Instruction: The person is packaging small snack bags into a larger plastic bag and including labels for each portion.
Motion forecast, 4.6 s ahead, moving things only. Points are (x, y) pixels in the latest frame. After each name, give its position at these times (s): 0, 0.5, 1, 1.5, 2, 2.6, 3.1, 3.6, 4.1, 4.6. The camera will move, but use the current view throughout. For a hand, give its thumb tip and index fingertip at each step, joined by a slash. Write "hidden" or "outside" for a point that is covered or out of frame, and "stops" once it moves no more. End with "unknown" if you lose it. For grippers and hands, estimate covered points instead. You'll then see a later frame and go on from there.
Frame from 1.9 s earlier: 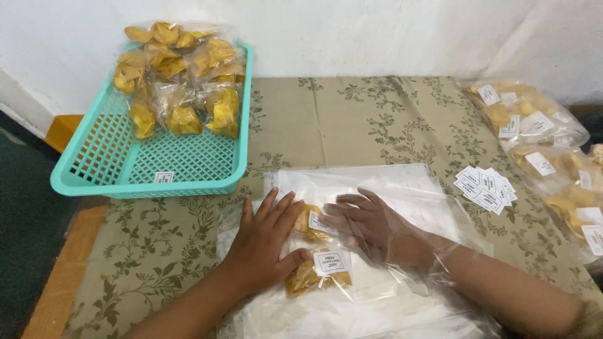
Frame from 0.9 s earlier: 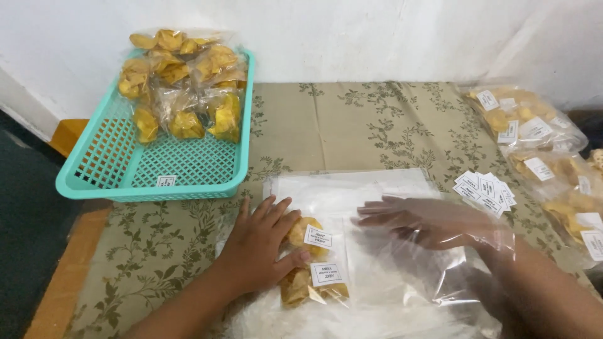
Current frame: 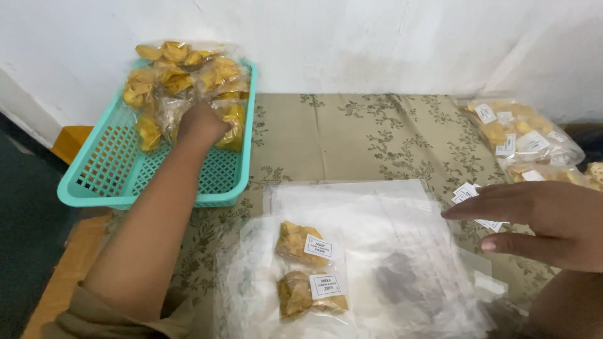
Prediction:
small bag of yellow chips: (229, 127) (295, 174) (332, 214) (337, 230) (335, 216) (332, 218) (327, 220) stops
left hand: (234, 126)/(214, 123) (281, 193)/(276, 176) (352, 237)/(372, 238) (324, 229)/(324, 231) (320, 219)/(321, 219) (324, 241)/(325, 213) (321, 244)/(321, 213) stops
right hand: (486, 244)/(445, 212) (454, 228)/(420, 207) (393, 227)/(383, 195) (444, 169)/(444, 163) (463, 152)/(449, 153) (479, 163)/(430, 182) (512, 125)/(457, 140) (461, 206)/(472, 191) (464, 186)/(465, 184) (471, 142)/(465, 140)

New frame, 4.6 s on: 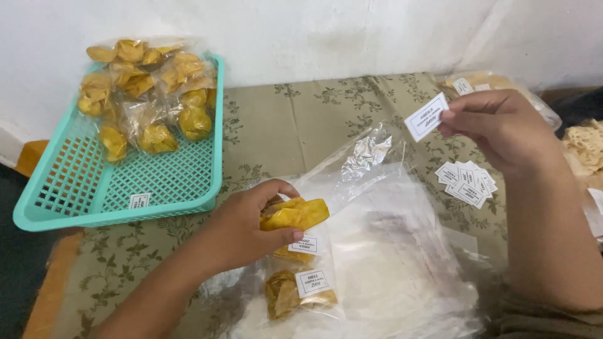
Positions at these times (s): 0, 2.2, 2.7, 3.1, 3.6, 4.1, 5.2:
white printed paper label: (427, 117) hidden hidden hidden (416, 156) (364, 201) (316, 201)
left hand: (300, 234)/(297, 202) (301, 233)/(300, 195) (302, 236)/(301, 196) (302, 239)/(302, 200) (303, 240)/(301, 202) (307, 243)/(302, 207) (312, 231)/(303, 203)

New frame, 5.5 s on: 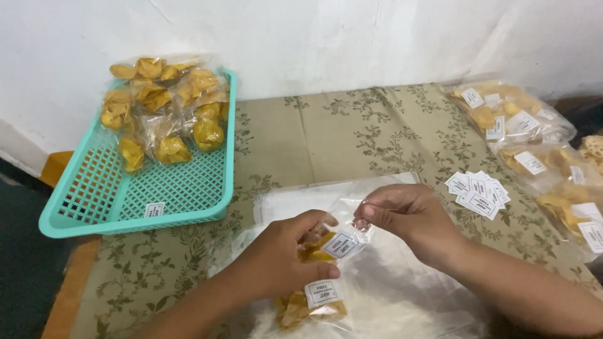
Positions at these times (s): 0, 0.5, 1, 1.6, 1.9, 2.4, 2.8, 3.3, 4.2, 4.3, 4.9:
small bag of yellow chips: (327, 245) (326, 255) (322, 256) (476, 182) (484, 184) (461, 202) (491, 227) (464, 214) (465, 220) (439, 202) (405, 232)
white printed paper label: (341, 247) (334, 246) (417, 209) (498, 174) (508, 177) (482, 194) (510, 205) (480, 194) (478, 199) (460, 186) (430, 214)
large clear plastic bag: (379, 262) (379, 262) (379, 262) (374, 261) (378, 260) (377, 245) (376, 254) (379, 255) (379, 251) stops
left hand: (337, 270)/(335, 224) (323, 229)/(336, 235) (337, 255)/(354, 253) (355, 254)/(342, 252) (348, 251)/(346, 257) (339, 229)/(340, 227) (350, 249)/(345, 228) (342, 246)/(343, 240) (343, 240)/(343, 234) stops
right hand: (365, 210)/(360, 215) (384, 179)/(380, 163) (344, 261)/(336, 222) (505, 161)/(502, 172) (514, 167)/(511, 176) (483, 182)/(475, 184) (504, 193)/(492, 196) (476, 190)/(472, 199) (472, 187)/(468, 191) (461, 185)/(452, 191) (436, 209)/(427, 218)

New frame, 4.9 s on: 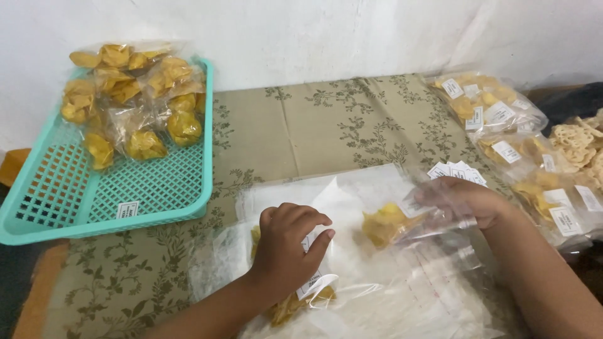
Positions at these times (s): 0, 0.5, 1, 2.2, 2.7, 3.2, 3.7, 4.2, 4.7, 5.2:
small bag of yellow chips: (391, 223) (314, 209) (300, 210) (265, 207) stops
small bag of yellow chips: (170, 75) (170, 75) (170, 75) (170, 75) (171, 71) (155, 67) (324, 222) (328, 256) (336, 243) (336, 272)
white printed paper label: (415, 204) (346, 204) (317, 207) (296, 204) stops
large clear plastic bag: (366, 240) (358, 237) (355, 234) (358, 230) (350, 235) stops
left hand: (329, 233)/(328, 229) (328, 234)/(330, 231) (316, 234)/(299, 193) (310, 257)/(290, 197) (181, 103)/(159, 75) (145, 85)/(143, 80) (314, 249)/(307, 215) (347, 282)/(329, 197) (339, 266)/(319, 190) (343, 262)/(335, 259)
right hand: (420, 199)/(411, 209) (348, 208)/(330, 212) (325, 217)/(342, 211) (468, 160)/(443, 173) unknown

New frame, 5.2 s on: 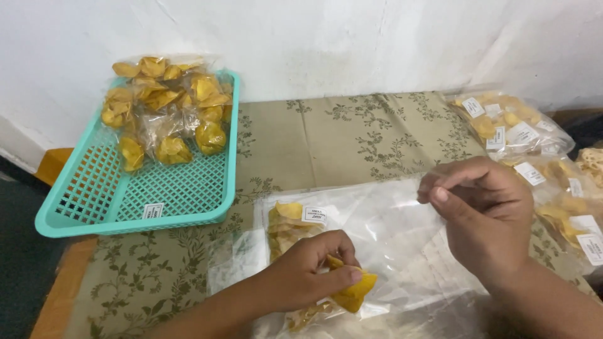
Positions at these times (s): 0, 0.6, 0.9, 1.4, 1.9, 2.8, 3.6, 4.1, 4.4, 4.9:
small bag of yellow chips: (351, 282) (326, 232) (307, 224) (296, 220) (295, 219) (299, 231) (295, 235) (295, 239) (300, 240) (306, 236)
white printed paper label: hidden hidden hidden hidden hidden (436, 128) (390, 177) (375, 199) (350, 212) (346, 224)
left hand: (358, 273)/(349, 270) (338, 249)/(320, 238) (324, 241)/(307, 226) (314, 247)/(306, 207) (314, 243)/(305, 208) (304, 260)/(304, 227) (294, 263)/(300, 230) (298, 267)/(306, 236) (303, 267)/(308, 232) (309, 255)/(310, 228)
right hand: (430, 192)/(437, 186) (446, 155)/(452, 147) (468, 148)/(468, 148) (468, 202)/(489, 197) (466, 201)/(480, 189) (451, 124)/(449, 114) (414, 173)/(412, 177) (455, 181)/(395, 196) (379, 223)/(366, 207) (356, 229)/(353, 219)

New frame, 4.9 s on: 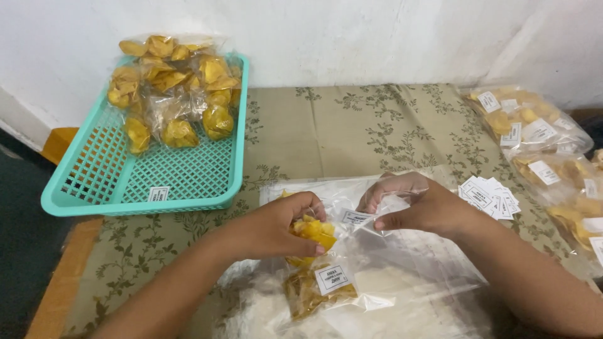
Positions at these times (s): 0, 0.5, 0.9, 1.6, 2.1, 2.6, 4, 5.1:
small bag of yellow chips: (318, 230) (318, 218) (322, 219) (320, 211) (323, 211) (326, 202) (339, 210) (374, 206)
white printed paper label: (357, 218) (358, 213) (354, 213) (356, 213) (355, 214) (360, 201) (336, 214) (376, 204)
left hand: (319, 248)/(320, 221) (318, 223)/(308, 205) (326, 227)/(316, 204) (329, 219)/(313, 202) (326, 214)/(317, 199) (319, 200)/(319, 189) (328, 209)/(330, 190) (328, 206)/(325, 198)
right hand: (367, 224)/(364, 214) (370, 217)/(366, 210) (369, 207)/(356, 208) (373, 207)/(358, 205) (365, 214)/(361, 209) (367, 202)/(366, 189) (379, 188)/(375, 190) (388, 200)/(384, 194)

